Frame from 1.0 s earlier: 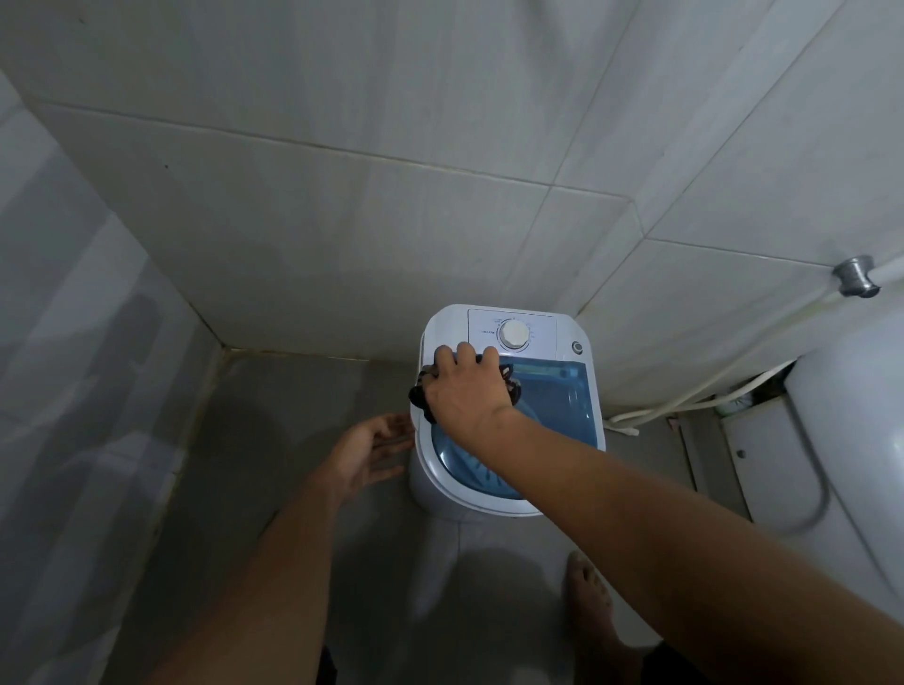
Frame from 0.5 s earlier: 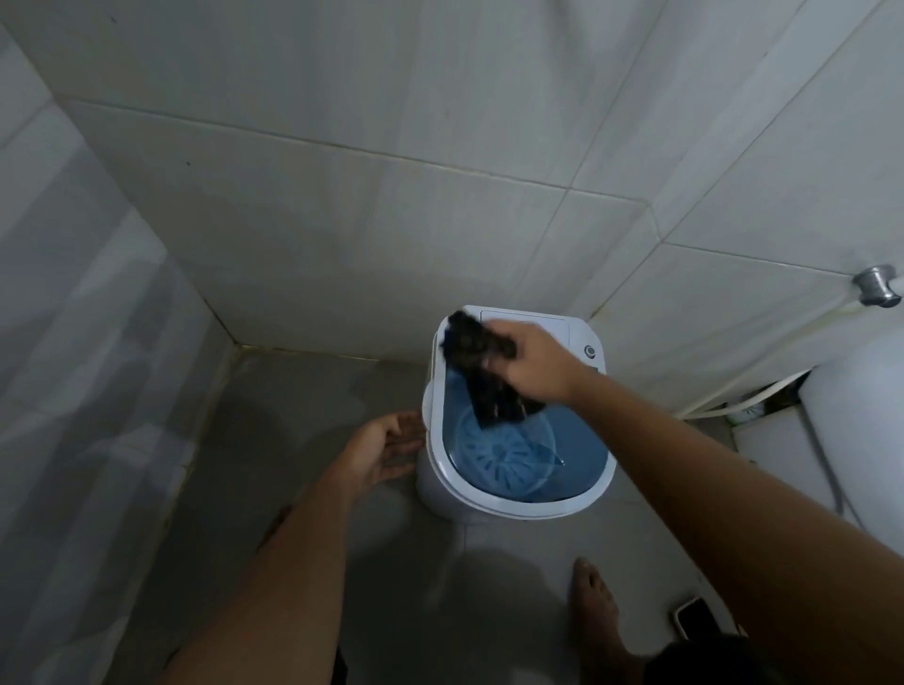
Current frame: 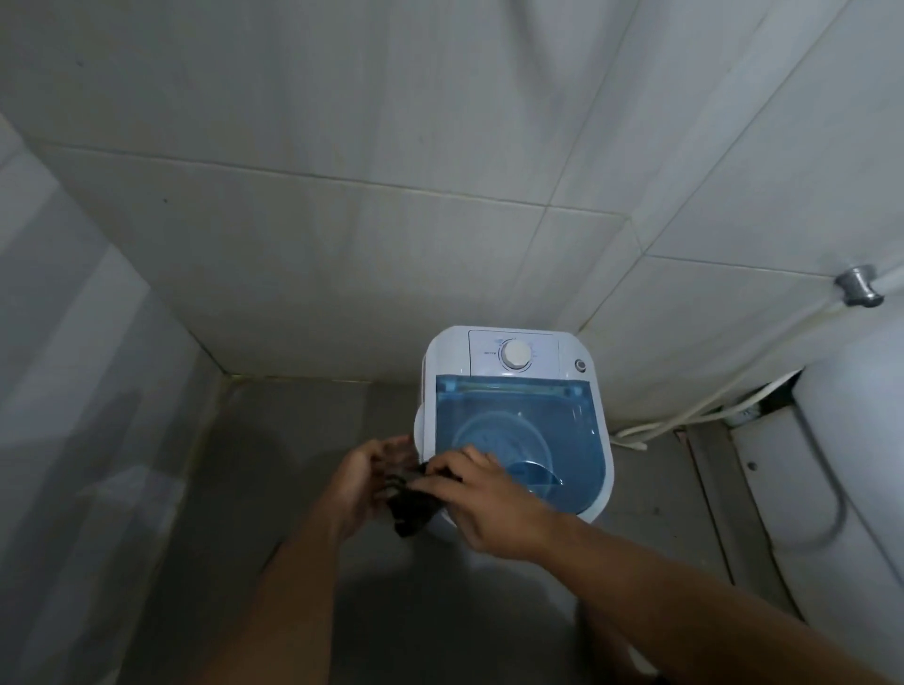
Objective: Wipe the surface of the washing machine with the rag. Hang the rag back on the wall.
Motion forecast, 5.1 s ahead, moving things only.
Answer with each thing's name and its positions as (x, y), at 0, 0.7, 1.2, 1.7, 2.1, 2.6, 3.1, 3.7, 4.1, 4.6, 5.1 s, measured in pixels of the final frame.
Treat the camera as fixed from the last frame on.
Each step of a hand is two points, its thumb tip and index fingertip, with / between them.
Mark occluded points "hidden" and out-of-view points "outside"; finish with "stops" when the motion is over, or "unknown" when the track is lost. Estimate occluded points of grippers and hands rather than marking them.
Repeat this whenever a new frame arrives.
dark plaid rag: (410, 500) (404, 462) (436, 324) (404, 511) (554, 584) outside hidden hidden hidden hidden hidden
left hand: (393, 451)/(416, 447) (379, 453)/(410, 450) (392, 462)/(418, 443) (380, 454)/(412, 446) (444, 485)/(462, 489) outside/(838, 533) unknown
right hand: (450, 505)/(414, 477) (446, 471)/(409, 445) (465, 352)/(449, 316) (446, 521)/(411, 498) (556, 580)/(538, 540) outside unknown

